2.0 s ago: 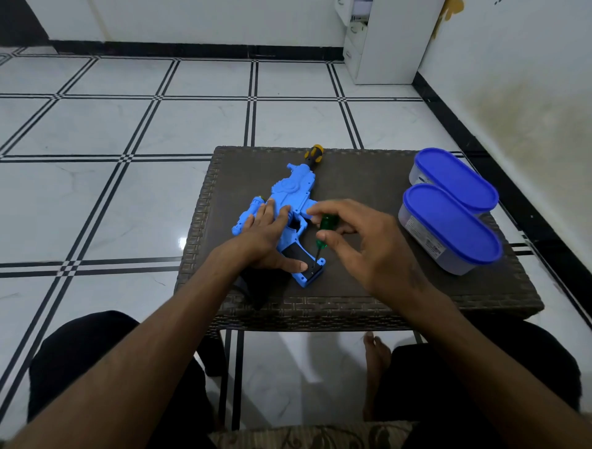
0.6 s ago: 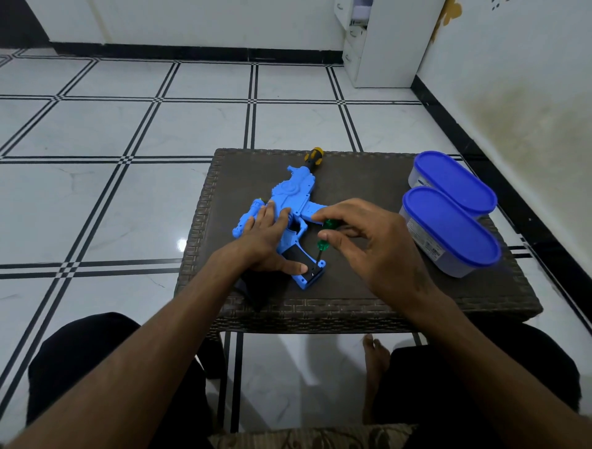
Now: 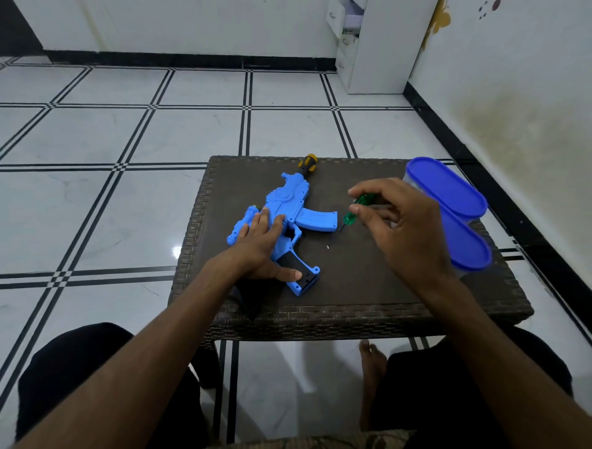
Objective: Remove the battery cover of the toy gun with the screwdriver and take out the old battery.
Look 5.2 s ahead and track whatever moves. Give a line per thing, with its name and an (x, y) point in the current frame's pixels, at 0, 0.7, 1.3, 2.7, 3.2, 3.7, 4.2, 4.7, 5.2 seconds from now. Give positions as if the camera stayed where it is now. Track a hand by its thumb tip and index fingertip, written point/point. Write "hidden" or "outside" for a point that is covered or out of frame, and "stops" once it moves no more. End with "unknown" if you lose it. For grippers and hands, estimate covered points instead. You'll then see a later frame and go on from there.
blue toy gun: (281, 209) (281, 209) (281, 209) (264, 215) (267, 212) (267, 211) (256, 216) stops
green-handled screwdriver: (351, 217) (371, 213) (347, 257) (344, 254) (344, 254) (344, 254) (347, 240) (352, 239) (336, 235)
black battery cover: (296, 268) (296, 268) (296, 268) (314, 272) (348, 217) (335, 221) stops
left hand: (299, 274)/(283, 211) (299, 273)/(283, 210) (299, 274)/(278, 214) (291, 281)/(270, 223) (295, 280)/(273, 220) (298, 278)/(272, 219) (296, 278)/(264, 228) (295, 276)/(301, 249) (303, 293)/(306, 259)
right hand: (355, 205)/(353, 191) (374, 213)/(375, 208) (348, 266)/(347, 263) (322, 274)/(329, 259) (357, 219)/(352, 212) (342, 227)/(344, 225) (345, 243)/(352, 239) (336, 241)/(343, 243) (321, 235)/(331, 240)

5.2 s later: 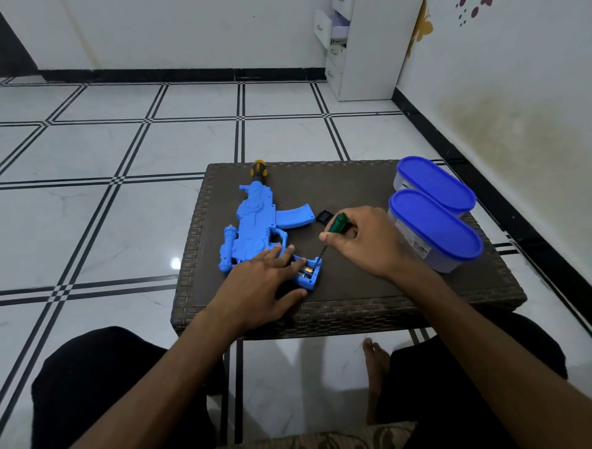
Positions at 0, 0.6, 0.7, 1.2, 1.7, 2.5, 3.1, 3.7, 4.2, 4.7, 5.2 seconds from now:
green-handled screwdriver: (334, 231) (349, 242) (353, 248) (359, 248) (362, 239) (400, 224) (326, 243) (332, 244) (356, 242) (430, 213) (428, 220)
AA battery: (306, 269) (306, 269) (306, 269) (310, 266) (307, 260) (343, 238) hidden hidden (337, 236) stops
AA battery: (299, 273) (299, 273) (299, 273) (299, 273) (299, 273) (299, 273) (299, 273) (299, 273) (298, 269) (371, 245) (369, 244)
left hand: (305, 289)/(306, 257) (308, 290)/(306, 263) (308, 289)/(306, 263) (310, 281)/(309, 253) (310, 259)/(305, 259) (325, 236)/(328, 230) (290, 286)/(290, 270) (292, 284)/(293, 274) (303, 275)/(305, 263) (372, 246)/(370, 239) (349, 241)/(349, 232)
right hand: (319, 232)/(329, 236) (342, 236)/(343, 242) (352, 238)/(353, 244) (361, 237)/(358, 243) (365, 228)/(362, 234) (402, 211)/(399, 219) (312, 241)/(324, 246) (319, 243)/(322, 248) (354, 232)/(352, 234) (423, 206)/(424, 207) (425, 213)/(424, 214)

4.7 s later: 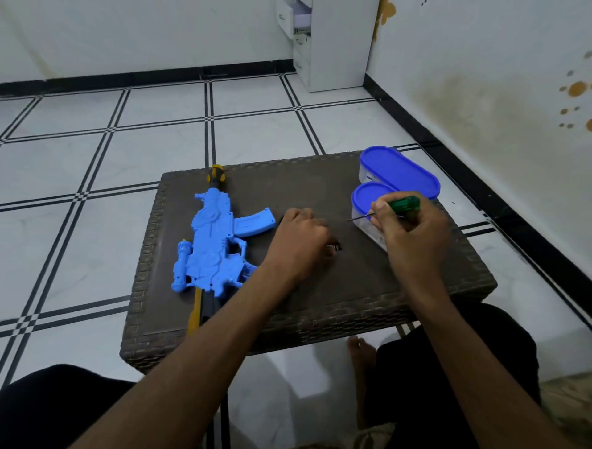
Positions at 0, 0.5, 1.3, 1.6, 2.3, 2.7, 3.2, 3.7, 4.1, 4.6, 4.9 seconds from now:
blue toy gun: (212, 229) (212, 229) (211, 228) (218, 187) (209, 224) (205, 226) (205, 226) (204, 225) (207, 224) (214, 223) (220, 223)
green-handled screwdriver: (388, 209) (386, 216) (308, 248) (305, 255) (295, 259) (299, 251) (275, 243) (262, 237) (267, 234) (262, 229) (261, 234)
left hand: (336, 247)/(334, 239) (311, 244)/(311, 234) (230, 283)/(209, 237) (219, 267)/(215, 221) (225, 280)/(205, 240) (252, 294)/(235, 286) (265, 305)/(239, 288) (256, 301)/(241, 283) (226, 266)/(173, 239) (239, 277)/(180, 234) (233, 276)/(186, 229)
right hand: (380, 203)/(380, 204) (382, 210)/(382, 211) (302, 247)/(305, 242) (298, 252)/(301, 250) (289, 256)/(291, 255) (292, 249)/(294, 244) (267, 241)/(271, 237) (254, 235)/(258, 232) (258, 232)/(262, 230) (254, 226)/(258, 226) (251, 233)/(257, 233)

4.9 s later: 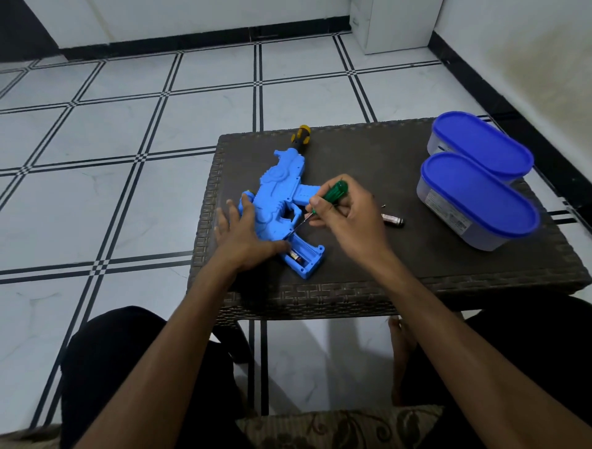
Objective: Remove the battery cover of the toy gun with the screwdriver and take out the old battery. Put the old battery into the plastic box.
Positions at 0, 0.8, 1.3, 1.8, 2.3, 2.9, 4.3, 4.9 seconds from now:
green-handled screwdriver: (324, 201) (320, 206) (311, 215) (303, 199) (317, 194) (423, 160) (407, 203) (417, 215)
AA battery: (295, 256) hidden hidden hidden hidden (354, 221) (367, 228) (367, 228)
left hand: (289, 241)/(244, 192) (314, 270)/(286, 263) (309, 266)/(289, 262) (311, 266)/(291, 258) (295, 262)/(290, 243) (351, 216)/(343, 215) (339, 220)/(341, 214) (378, 227)/(379, 219)
right hand: (314, 198)/(319, 199) (312, 202)/(317, 203) (301, 215)/(307, 215) (292, 194)/(297, 199) (311, 181)/(315, 186) (421, 148)/(426, 148) (410, 225)/(399, 217) (477, 150)/(454, 150)

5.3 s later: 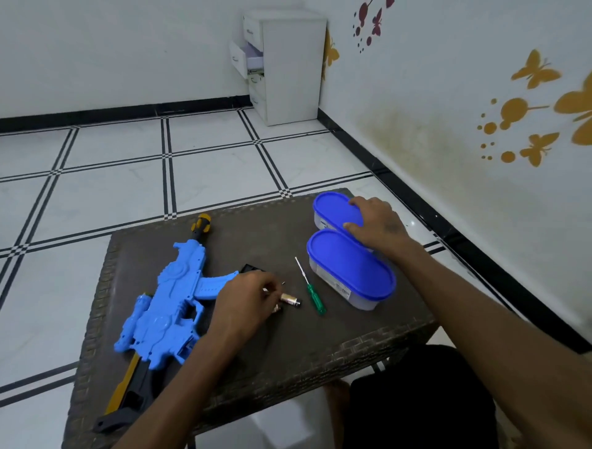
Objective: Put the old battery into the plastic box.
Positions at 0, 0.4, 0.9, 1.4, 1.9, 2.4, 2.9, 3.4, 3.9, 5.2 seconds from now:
AA battery: (265, 292) (265, 292) (265, 292) (265, 292) (265, 292) (265, 292) (265, 292) (265, 292) (265, 292) (261, 215)
blue oval lid: (340, 211) (334, 211) (322, 209) (299, 204) (289, 211) (287, 207) (289, 205) (280, 195) (174, 244) (177, 260)
clear plastic box: (327, 222) (336, 226) (325, 221) (302, 218) (292, 224) (289, 221) (291, 221) (288, 220) (264, 231) (264, 231)
left hand: (279, 290)/(279, 288) (291, 227)/(294, 219) (310, 224)/(296, 184) (297, 220)/(275, 208) (288, 237)/(268, 196) (287, 238)/(265, 199) (289, 228)/(267, 195) (280, 217)/(270, 189) (161, 234)/(178, 244) (154, 253)/(179, 257)
right hand: (346, 225)/(355, 201) (339, 225)/(336, 194) (344, 196)/(344, 185) (319, 192)/(329, 200) (296, 209)/(319, 209) (291, 205)/(314, 194) (291, 202)/(315, 203) (316, 188)/(309, 205) (270, 264)/(265, 262) (273, 216)/(266, 213)

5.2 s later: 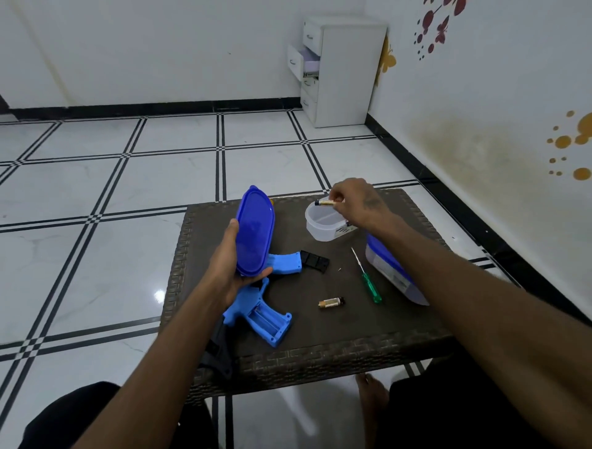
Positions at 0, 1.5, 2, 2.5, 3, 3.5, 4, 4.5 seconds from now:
AA battery: (331, 303) (322, 234) hidden hidden hidden hidden hidden hidden
blue oval lid: (254, 231) (256, 221) (316, 197) (347, 200) (348, 205) (345, 206) stops
clear plastic box: (331, 221) (331, 221) (331, 221) (359, 211) (357, 215) (357, 216) (354, 220) (348, 222)
left hand: (238, 221)/(252, 230) (245, 219)/(258, 225) (324, 212)/(300, 193) (350, 219)/(327, 184) (349, 221)/(330, 190) (348, 220)/(331, 190) (346, 216)/(331, 191) (315, 213)/(310, 216)
right hand: (338, 203)/(332, 200) (324, 231)/(323, 233) (353, 171)/(347, 178) (370, 187)/(364, 180) (375, 197)/(368, 191) (370, 196)/(359, 183) (348, 213)/(347, 183) (372, 197)/(371, 197)

